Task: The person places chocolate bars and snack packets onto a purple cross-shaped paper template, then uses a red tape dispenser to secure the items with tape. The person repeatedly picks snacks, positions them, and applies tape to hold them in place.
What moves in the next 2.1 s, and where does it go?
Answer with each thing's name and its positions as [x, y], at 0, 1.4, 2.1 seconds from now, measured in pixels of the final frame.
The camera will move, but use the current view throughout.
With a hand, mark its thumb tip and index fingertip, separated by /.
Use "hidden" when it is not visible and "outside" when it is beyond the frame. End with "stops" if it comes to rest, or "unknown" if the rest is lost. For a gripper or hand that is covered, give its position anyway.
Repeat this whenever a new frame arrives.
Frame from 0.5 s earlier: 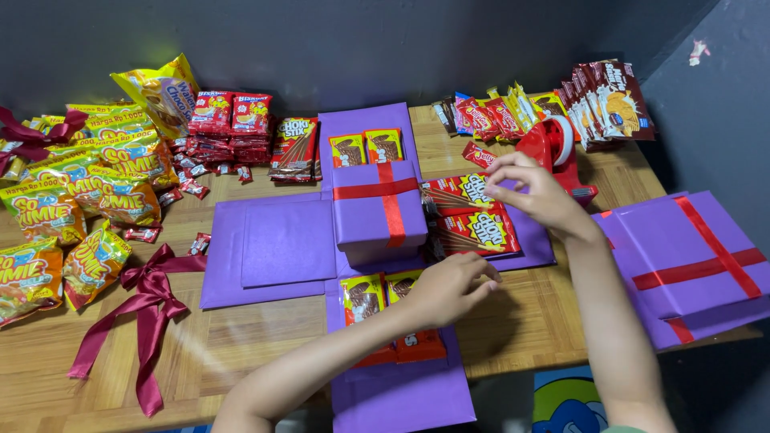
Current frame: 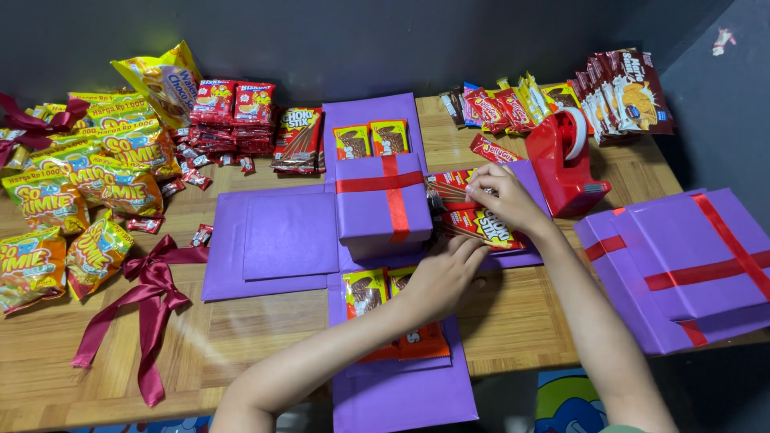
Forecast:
right hand: [467, 192]/[471, 201] [466, 211]/[467, 203] [462, 213]/[456, 187]

